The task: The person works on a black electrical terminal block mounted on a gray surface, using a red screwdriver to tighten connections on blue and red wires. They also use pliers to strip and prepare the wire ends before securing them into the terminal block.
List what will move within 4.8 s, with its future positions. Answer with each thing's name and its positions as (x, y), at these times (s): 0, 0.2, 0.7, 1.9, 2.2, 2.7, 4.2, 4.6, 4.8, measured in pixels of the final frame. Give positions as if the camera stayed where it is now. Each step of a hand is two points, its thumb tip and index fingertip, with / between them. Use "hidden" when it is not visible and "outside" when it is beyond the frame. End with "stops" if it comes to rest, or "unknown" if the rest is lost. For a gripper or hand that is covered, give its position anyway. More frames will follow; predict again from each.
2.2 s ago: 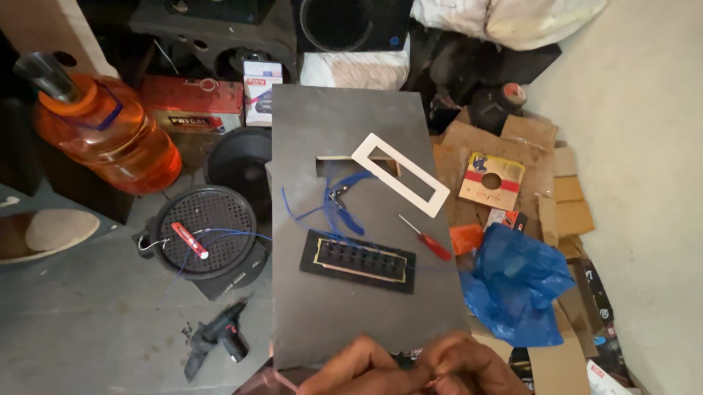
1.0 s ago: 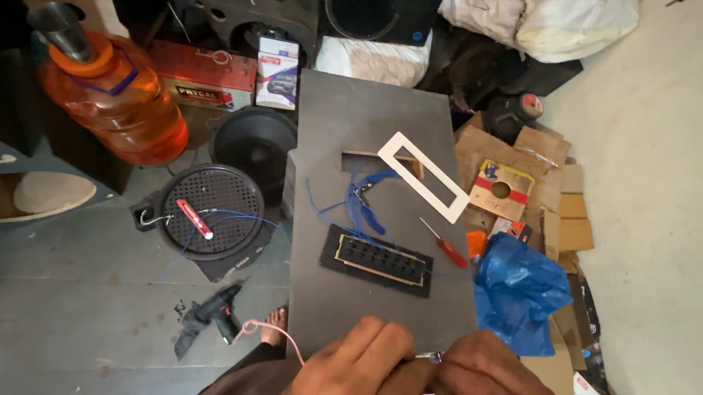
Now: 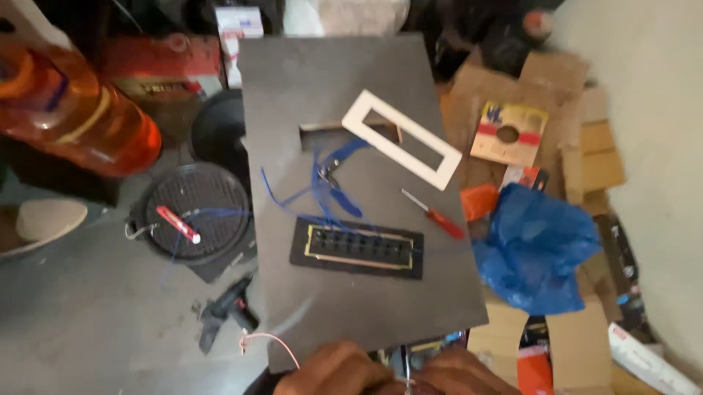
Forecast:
red wire with stripped end: (283, 347) (292, 305) (319, 306) (404, 278) (405, 280) (411, 272) (407, 286) (412, 292) (407, 299)
left hand: (396, 373)/(387, 361) (370, 314)/(371, 302) (405, 275)/(397, 271) (392, 264)/(391, 243) (392, 264)/(393, 245) (390, 263)/(392, 245) (394, 262)/(393, 246) stops
right hand: (426, 384)/(419, 359) (431, 334)/(435, 304) (417, 318)/(412, 303) (412, 286)/(420, 283) (412, 285)/(418, 283) (418, 278)/(425, 274) (408, 293)/(417, 285) (400, 284)/(412, 285) (399, 288)/(408, 293)

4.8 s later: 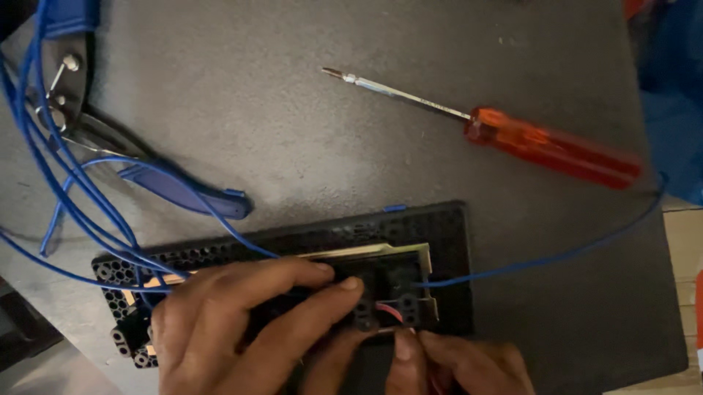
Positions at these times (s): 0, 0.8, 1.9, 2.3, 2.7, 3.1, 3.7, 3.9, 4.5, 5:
red wire with stripped end: (425, 362) (425, 309) (506, 321) (470, 327) outside outside outside outside outside outside
red-handled screwdriver: (489, 128) (489, 128) (489, 128) (489, 128) (489, 128) (489, 128) outside hidden outside outside
left hand: (362, 321)/(345, 289) (335, 320)/(307, 279) (214, 392)/(198, 291) outside (316, 386)/(298, 394) outside (288, 390)/outside (300, 379)/(291, 381) outside outside
right hand: (407, 334)/(430, 343) (426, 321)/(426, 307) (529, 347)/(543, 326) (650, 360)/(631, 309) (539, 368)/(547, 343) (553, 335)/(607, 291) unknown

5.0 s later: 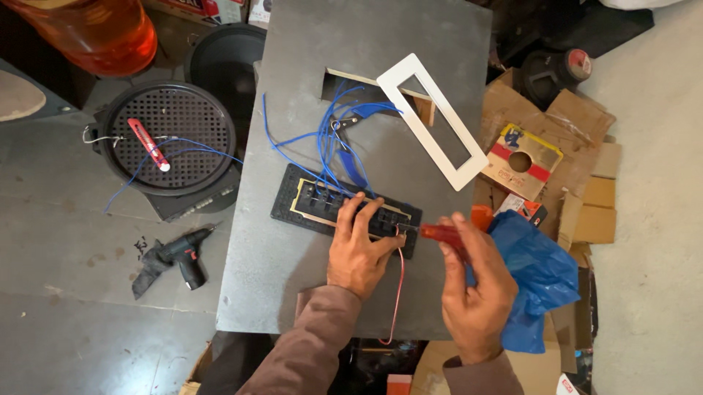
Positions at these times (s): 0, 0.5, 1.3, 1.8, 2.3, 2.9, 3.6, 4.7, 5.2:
red wire with stripped end: (399, 294) (400, 290) (399, 291) (398, 292) (399, 293) (401, 300) (402, 312) (402, 325) (399, 323)
red-handled screwdriver: (437, 233) (433, 222) (444, 231) (430, 221) (429, 220) (429, 221) (433, 219) hidden (425, 227)
left hand: (397, 245)/(401, 238) (396, 248)/(402, 239) (397, 247)/(400, 238) (396, 247)/(399, 240) (396, 246)/(401, 239) (396, 242)/(401, 238) (396, 237)/(392, 221) (397, 235)/(399, 217) (391, 238)/(393, 226)
right hand: (447, 245)/(457, 216) (451, 231)/(445, 209) (413, 217)/(455, 233) (438, 216)/(451, 183) (431, 225)/(445, 186) (423, 233)/(451, 194) (424, 228)/(455, 189) (411, 227)/(438, 183) (422, 229)/(450, 185)

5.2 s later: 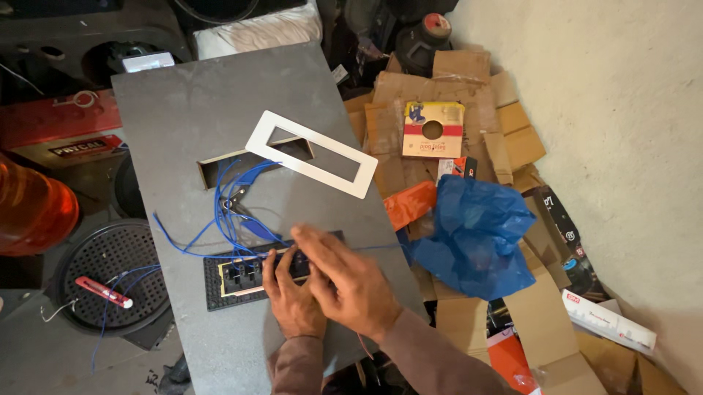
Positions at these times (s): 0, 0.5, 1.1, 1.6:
red wire with stripped end: (361, 342) (355, 328) stops
right hand: (307, 269)/(297, 229) (314, 260)/(303, 221) (326, 258)/(317, 213) (310, 263)/(303, 229)

